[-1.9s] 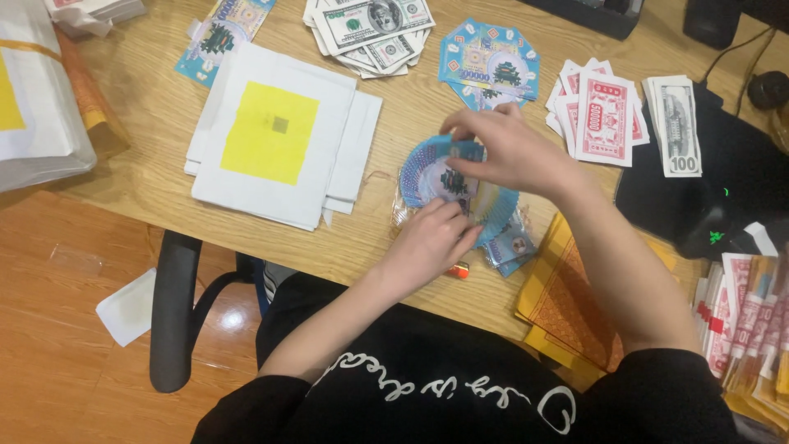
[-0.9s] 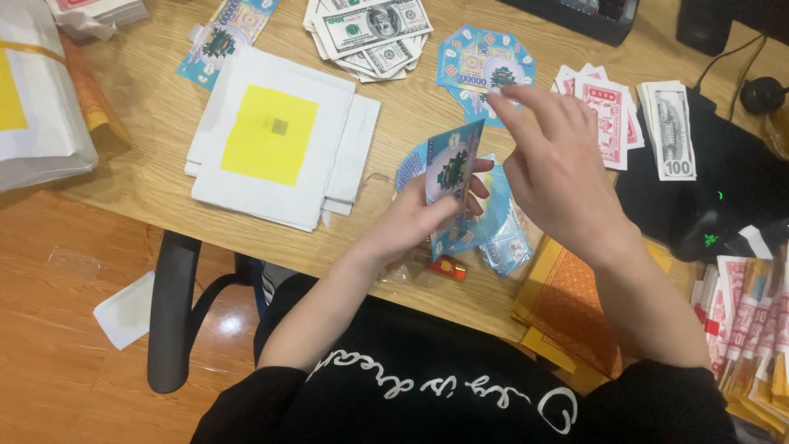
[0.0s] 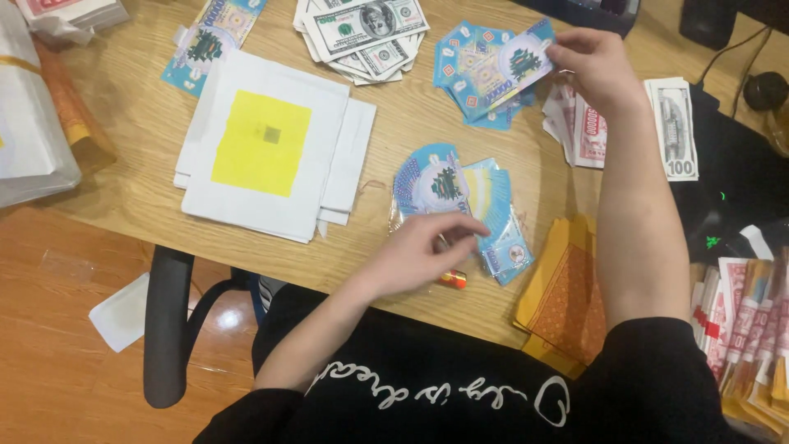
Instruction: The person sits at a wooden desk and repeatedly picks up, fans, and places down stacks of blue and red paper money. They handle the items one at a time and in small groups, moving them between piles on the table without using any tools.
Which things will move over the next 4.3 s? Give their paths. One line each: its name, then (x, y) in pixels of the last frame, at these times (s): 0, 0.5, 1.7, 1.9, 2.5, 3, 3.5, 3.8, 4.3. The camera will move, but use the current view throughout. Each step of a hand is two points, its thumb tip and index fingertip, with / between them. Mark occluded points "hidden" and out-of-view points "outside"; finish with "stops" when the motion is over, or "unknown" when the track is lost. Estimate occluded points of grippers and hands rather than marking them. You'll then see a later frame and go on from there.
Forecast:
fanned stack of blue paper money: (450, 191) (442, 188) (486, 180) (491, 181) (492, 188) stops
thin batch of blue paper money: (505, 72) (489, 73) stops
left hand: (473, 242)/(491, 238) (474, 251)/(463, 256) (445, 167)/(443, 160) (439, 167)/(438, 155) (438, 171)/(444, 165) (434, 161)/(437, 151) (432, 156)/(395, 102) (436, 162)/(446, 146) (447, 166)/(445, 163)
right hand: (549, 48)/(547, 43) (445, 160)/(461, 164) (470, 188)/(471, 164) (475, 187)/(477, 160) (471, 195)/(470, 164) (473, 185)/(477, 157) (482, 189)/(481, 151) (476, 188)/(478, 158) (474, 193)/(476, 162)

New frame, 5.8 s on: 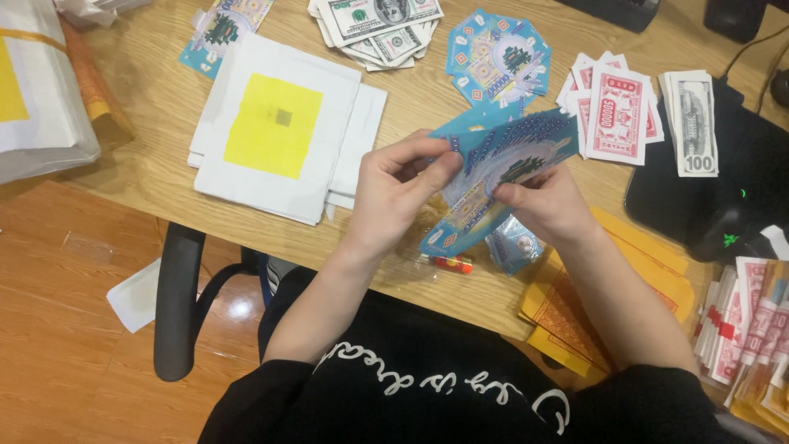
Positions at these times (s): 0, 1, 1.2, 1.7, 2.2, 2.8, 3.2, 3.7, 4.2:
fanned stack of blue paper money: (499, 173) (502, 224) (536, 247) (534, 214) (526, 226) (563, 229) (523, 202) (386, 118) (422, 112)
thin batch of blue paper money: hidden (480, 173) (532, 194) (603, 158) (713, 129) (705, 141) (574, 87) (505, 53) (507, 34)
left hand: (457, 160)/(457, 153) (453, 214)/(474, 199) (484, 232)/(506, 214) (504, 214)/(512, 195) (504, 229)/(519, 212) (536, 230)/(544, 216) (490, 205)/(501, 183) (373, 121)/(370, 126) (417, 117)/(408, 115)
right hand: (484, 190)/(483, 156) (677, 141)/(522, 137) (503, 220)/(475, 170) (591, 140)/(556, 107) (689, 128)/(697, 69) (671, 130)/(666, 122) (571, 76)/(580, 43) (518, 32)/(509, 4) (467, 138)/(456, 101)

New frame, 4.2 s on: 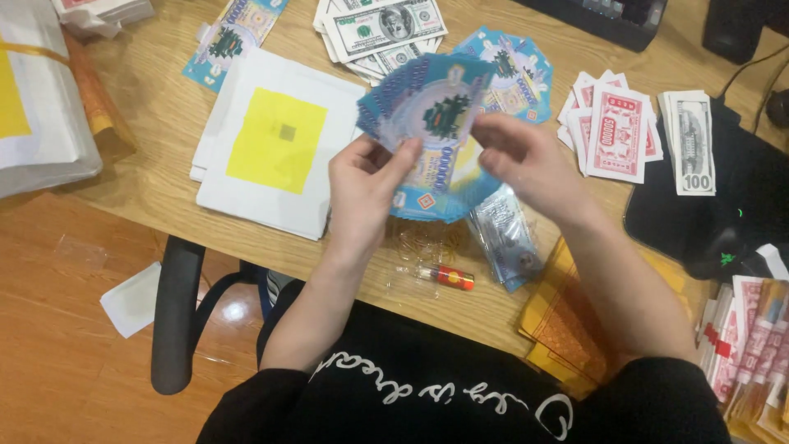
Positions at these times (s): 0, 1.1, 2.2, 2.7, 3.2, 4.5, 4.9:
fanned stack of blue paper money: (432, 136) (497, 156) (488, 156) (494, 159) (486, 170) (545, 275) (557, 264)
thin batch of blue paper money: hidden hidden hidden hidden hidden (528, 218) (585, 204)
left hand: (427, 140)/(417, 138) (431, 151)/(411, 125) (425, 138)/(423, 140) (434, 151)/(441, 136) (435, 160)/(446, 150) (500, 244)/(524, 240) (519, 251)/(532, 237)
right hand: (475, 161)/(464, 123) (492, 167)/(491, 156) (488, 154)/(488, 140) (494, 156)/(487, 138) (486, 171)/(477, 150) (505, 238)/(474, 170) (579, 186)/(524, 164)

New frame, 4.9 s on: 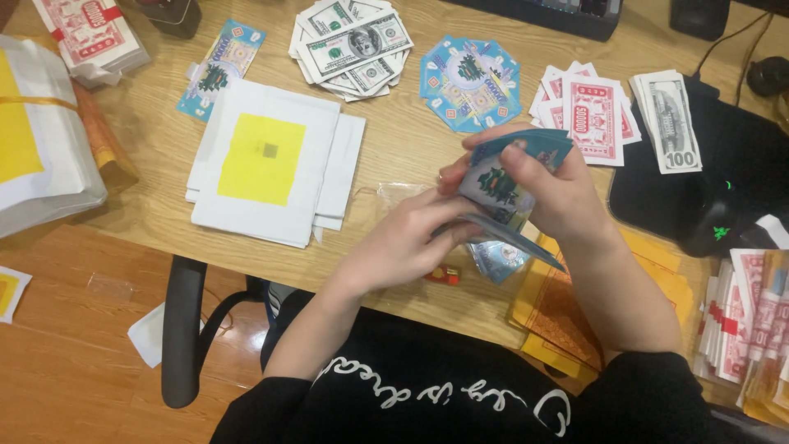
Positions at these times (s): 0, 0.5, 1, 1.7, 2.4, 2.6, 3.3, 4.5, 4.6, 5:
fanned stack of blue paper money: (512, 239) (526, 244) (533, 251) (347, 148) (387, 142) (420, 153) (399, 188) (331, 187) (342, 190) (375, 193)
thin batch of blue paper money: (508, 173) (568, 176) (585, 167) (547, 46) (479, 74) stops
small red tube with clear cap: (441, 274) (441, 274) (441, 274) (441, 274) (441, 274) (441, 274) (441, 274) (463, 198) (473, 169) (423, 186)
left hand: (476, 231)/(485, 217) (493, 241)/(503, 223) (500, 245)/(510, 228) (342, 152)/(344, 146) (378, 147)/(376, 140) (413, 158)/(403, 148) (364, 155)/(402, 145) (303, 155)/(345, 114) (316, 153)/(361, 117) (354, 153)/(398, 123)
right hand: (504, 159)/(459, 146) (574, 169)/(567, 113) (588, 165)/(586, 108) (580, 36)/(576, 33) (467, 116)/(447, 111) (413, 163)/(420, 151) (399, 197)/(403, 182) (441, 221)/(453, 219) (450, 192)/(440, 185) (437, 202)/(409, 165)

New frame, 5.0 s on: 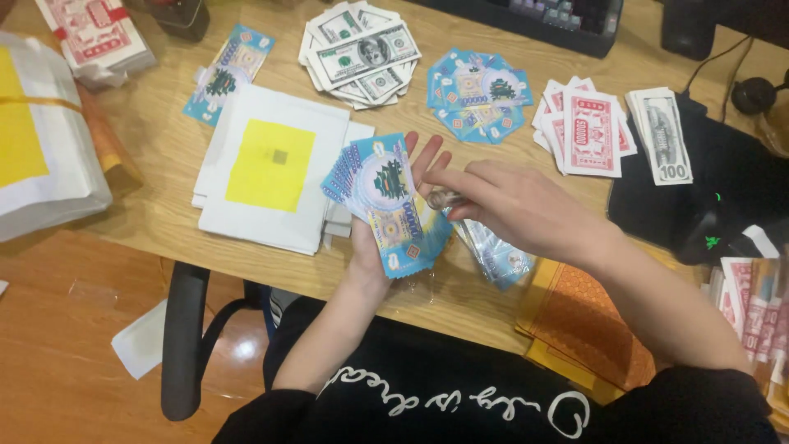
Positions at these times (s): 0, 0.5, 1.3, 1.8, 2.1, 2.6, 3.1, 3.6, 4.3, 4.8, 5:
fanned stack of blue paper money: (388, 203) (406, 212) (405, 209) (402, 208) (410, 207) (410, 212) (407, 211) (416, 216) (415, 213) (416, 202) (426, 188)
small red tube with clear cap: (446, 199) (428, 222) (432, 202) (419, 208) (421, 208) (425, 208) (435, 214) (447, 220) (426, 208) (418, 200) (420, 190)
left hand: (370, 163)/(412, 134) (373, 161)/(427, 135) (357, 183)/(396, 167) (347, 188)/(384, 172) (350, 187)/(385, 172) (362, 177)/(395, 166) (391, 170)/(424, 164) (360, 183)/(390, 175) (383, 158)/(417, 150) (380, 167)/(412, 161) (421, 202)/(416, 169)
right hand: (455, 214)/(429, 177) (433, 229)/(420, 221) (449, 195)/(442, 188) (426, 216)/(418, 201) (454, 217)/(439, 207) (430, 220)/(431, 208) (454, 232)/(447, 225) (454, 227)/(460, 221) (424, 221)/(425, 198) (419, 207)/(428, 190) (424, 193)/(436, 180)

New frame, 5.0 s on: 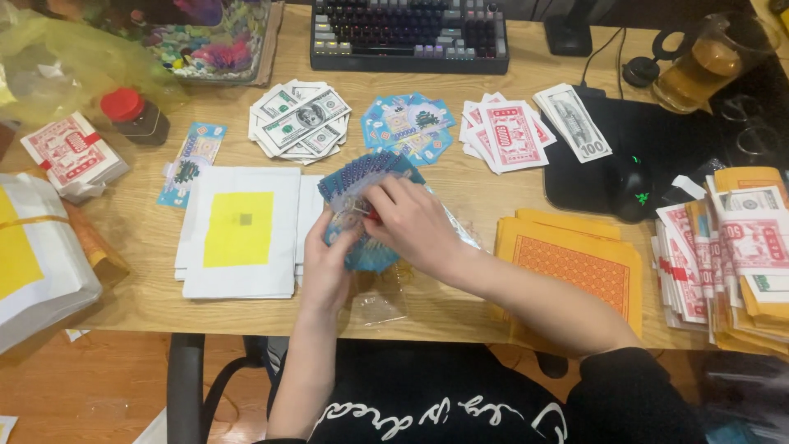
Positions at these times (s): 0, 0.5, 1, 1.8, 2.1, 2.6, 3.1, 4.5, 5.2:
fanned stack of blue paper money: (367, 210) (293, 199) (378, 199) (386, 218) (385, 220) (382, 220) (374, 250) stops
thin batch of blue paper money: hidden hidden hidden hidden hidden hidden (390, 234) (391, 212) (396, 227)
small red tube with clear cap: (361, 212) hidden hidden hidden hidden hidden (402, 251) hidden hidden
left hand: (365, 222)/(356, 197) (303, 209)/(274, 194) (367, 218)/(347, 199) (376, 223)/(375, 220) (375, 223)/(373, 232) (374, 223)/(372, 230) (370, 244)/(345, 206) (415, 253)/(423, 225) (411, 261)/(422, 232)
right hand: (368, 215)/(372, 200) (381, 264)/(379, 253) (368, 211)/(367, 188) (391, 195)/(382, 154) (391, 189)/(385, 158) (389, 188)/(381, 160) (406, 230)/(400, 218) (418, 193)/(394, 156) (415, 209)/(384, 185)

